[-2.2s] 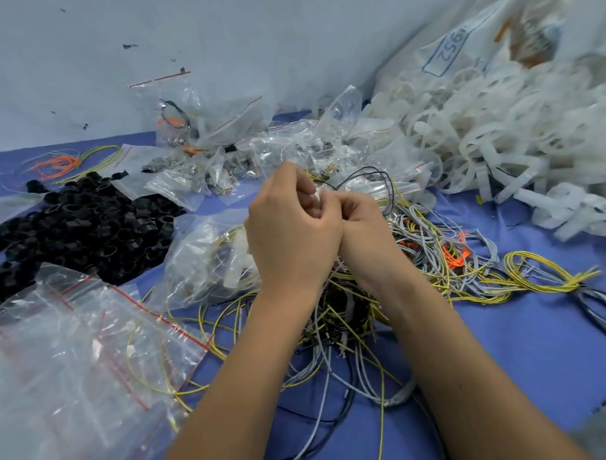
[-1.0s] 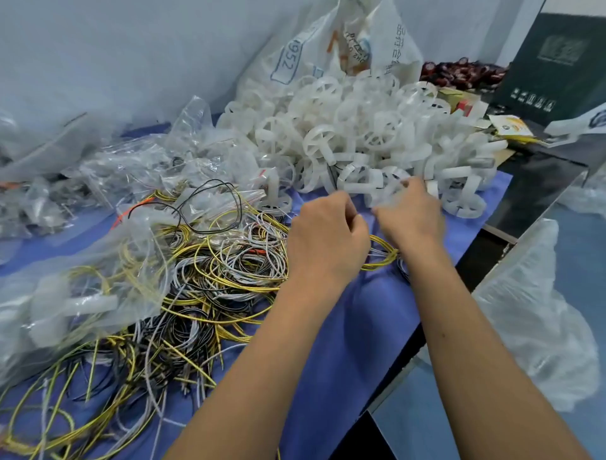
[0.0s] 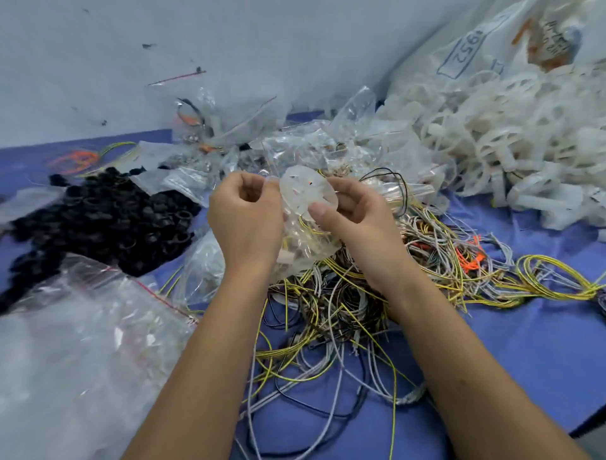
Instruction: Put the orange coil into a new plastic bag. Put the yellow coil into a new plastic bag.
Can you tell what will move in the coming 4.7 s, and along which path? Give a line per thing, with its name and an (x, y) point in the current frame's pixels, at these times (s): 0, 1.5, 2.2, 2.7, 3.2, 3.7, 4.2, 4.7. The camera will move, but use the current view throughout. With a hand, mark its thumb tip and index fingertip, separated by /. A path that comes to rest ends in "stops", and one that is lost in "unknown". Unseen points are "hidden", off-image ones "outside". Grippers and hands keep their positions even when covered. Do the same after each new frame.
clear zip bag with white parts and wires: (279, 251) (262, 264) (315, 297) (306, 300) (312, 294) stops
white plastic wheel-shaped part: (307, 194) (310, 221) (334, 256) (306, 280) (301, 281) stops
left hand: (271, 180)/(272, 192) (307, 194)/(299, 216) (290, 217)/(290, 208) (258, 215)/(273, 199) (242, 209)/(236, 215) (237, 209)/(235, 194) (298, 205)/(296, 203) (307, 201)/(304, 203)
right hand: (312, 206)/(318, 187) (331, 194)/(325, 202) (337, 192)/(337, 202) (332, 188)/(335, 191) (325, 193)/(333, 181) (316, 193)/(331, 172) (310, 196)/(310, 195) (312, 197)/(311, 200)

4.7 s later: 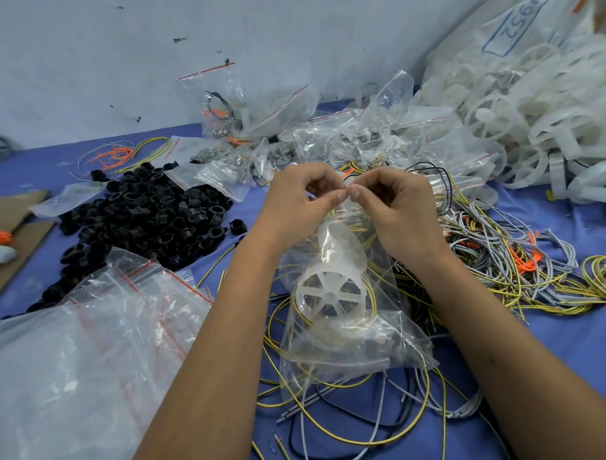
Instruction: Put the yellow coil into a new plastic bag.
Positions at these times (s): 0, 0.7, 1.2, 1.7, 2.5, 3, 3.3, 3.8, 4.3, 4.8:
clear zip bag with white parts and wires: (346, 289) (346, 292) (343, 292) (343, 291) (342, 287) (341, 286) (341, 286) (339, 289) (340, 293) (361, 257)
white plastic wheel-shaped part: (333, 277) (335, 277) (334, 278) (333, 278) (333, 280) (335, 281) (334, 283) (331, 280) (331, 279) (358, 238)
left hand: (345, 194)/(342, 196) (334, 199)/(330, 203) (326, 204)/(324, 207) (318, 204)/(315, 208) (280, 210)/(279, 218) (265, 210)/(266, 216) (265, 207)/(261, 215) (286, 213)/(282, 220) (311, 214)/(308, 219) (329, 227)/(331, 225)
right hand: (351, 190)/(349, 193) (351, 188)/(352, 192) (347, 193)/(349, 200) (354, 187)/(355, 194) (362, 176)/(362, 188) (373, 170)/(370, 179) (374, 170)/(369, 180) (356, 178)/(354, 187) (343, 191)/(343, 199) (409, 152)/(407, 165)

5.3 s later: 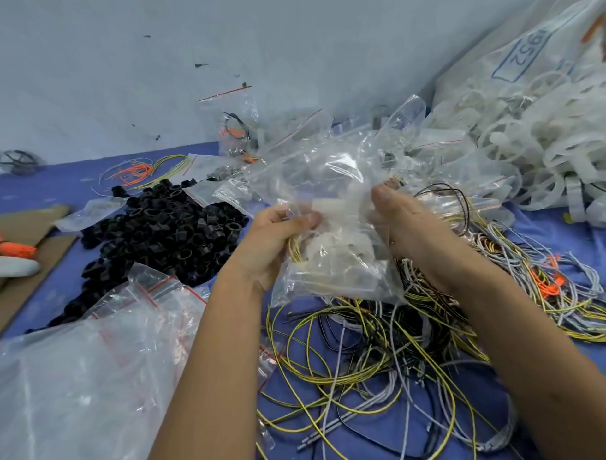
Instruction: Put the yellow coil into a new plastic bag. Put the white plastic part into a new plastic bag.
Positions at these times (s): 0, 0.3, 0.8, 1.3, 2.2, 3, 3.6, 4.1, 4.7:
clear zip bag with white parts and wires: (331, 228) (317, 185) (257, 117) stops
white plastic wheel-shaped part: (336, 237) (314, 190) hidden hidden hidden hidden hidden hidden hidden
clear zip bag with red stripe: hidden hidden hidden (220, 367) (298, 231) (261, 247) (265, 249) (263, 250) (226, 197)
left hand: (323, 226)/(323, 214) (280, 168)/(297, 179) (232, 120)/(258, 132) (223, 175)/(247, 191) (262, 251)/(261, 224) (319, 219)/(325, 225) (364, 215)/(331, 207) (319, 228)/(315, 226) (176, 140)/(164, 135)
right hand: (370, 188)/(346, 212) (316, 156)/(327, 169) (288, 164)/(283, 159) (225, 336)/(249, 327) (377, 194)/(374, 215) (357, 216)/(385, 235) (362, 226)/(377, 208) (366, 221)/(388, 215) (338, 256)/(365, 252)

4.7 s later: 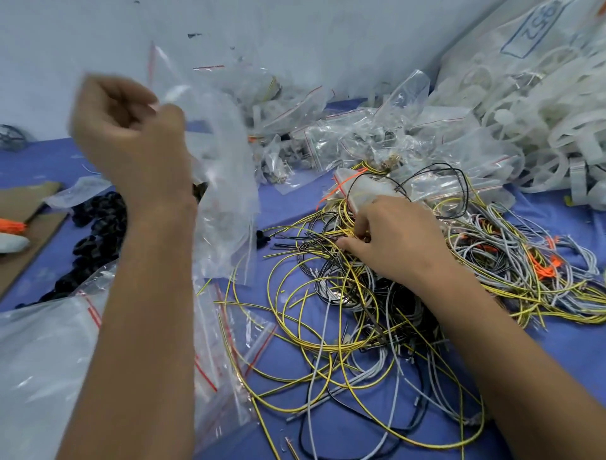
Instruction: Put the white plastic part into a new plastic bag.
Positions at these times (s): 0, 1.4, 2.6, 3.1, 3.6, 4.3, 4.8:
clear zip bag with red stripe: (216, 171) (248, 232) (260, 236) (256, 236) (243, 234) (248, 231) (244, 235)
yellow wire coil: hidden hidden (396, 229) (450, 150) (411, 175) (557, 130) (497, 141)
left hand: (162, 108)/(148, 102) (319, 223)/(320, 215) (342, 227)/(340, 219) (336, 225)/(335, 218) (299, 215)/(297, 205) (312, 221)/(318, 211) (405, 232)/(432, 263)
right hand: (333, 236)/(360, 232) (417, 197)/(424, 208) (400, 229)/(397, 221) (453, 141)/(451, 141) (408, 179)/(409, 180) (559, 121)/(564, 128) (499, 130)/(507, 140)

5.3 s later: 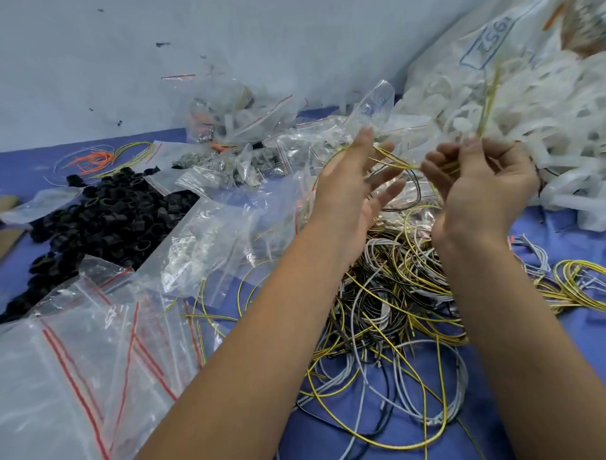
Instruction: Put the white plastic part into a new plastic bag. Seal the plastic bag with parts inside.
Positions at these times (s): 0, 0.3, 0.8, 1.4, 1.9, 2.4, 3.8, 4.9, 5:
clear zip bag with red stripe: (227, 239) (227, 239) (227, 239) (227, 239) (227, 239) (227, 239) (227, 239) (227, 239) (255, 261)
yellow wire coil: (417, 168) (378, 186) (332, 205) (329, 248) (336, 226) (357, 199) (342, 214) (343, 200) (345, 200)
left hand: (373, 133)/(384, 146) (341, 138)/(363, 153) (320, 129)/(301, 173) (341, 191)/(322, 239) (312, 177)/(297, 207) (377, 239)/(348, 298) (330, 194)/(327, 199) (292, 173)/(250, 185) (306, 247)/(255, 241)
right hand: (469, 140)/(469, 147) (405, 164)/(403, 171) (349, 207)/(345, 207) (336, 223)/(337, 224) (351, 211)/(350, 210) (387, 181)/(384, 180) (356, 209)/(355, 194) (370, 188)/(370, 198) (370, 188)/(369, 197)

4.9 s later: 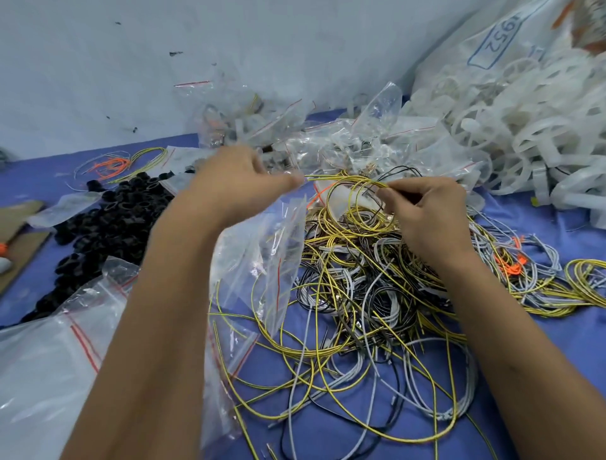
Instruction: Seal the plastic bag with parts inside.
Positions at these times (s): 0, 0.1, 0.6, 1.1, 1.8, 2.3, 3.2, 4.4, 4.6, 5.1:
clear zip bag with red stripe: (251, 256) (268, 261) (226, 246) (227, 244) (255, 249) (252, 255) (242, 259) (216, 253) (210, 257) (208, 256)
yellow wire coil: (352, 201) (354, 202) (356, 208) (366, 223) (368, 239) (365, 241) (309, 256) hidden hidden hidden
left hand: (303, 176)/(263, 188) (317, 247)/(268, 241) (314, 235)/(310, 232) (309, 194)/(310, 200) (358, 218)/(360, 219) (354, 208)/(355, 210) (338, 200)/(335, 201) (284, 210)/(284, 213) (271, 212)/(271, 217) (267, 214)/(265, 218)
right hand: (378, 190)/(379, 199) (378, 189)/(378, 198) (382, 193)/(389, 202) (403, 205)/(409, 215) (374, 207)/(381, 221) (363, 219)/(356, 223) (320, 248)/(320, 246) (360, 220)/(356, 218) (334, 249)/(334, 243) (352, 200)/(361, 202)

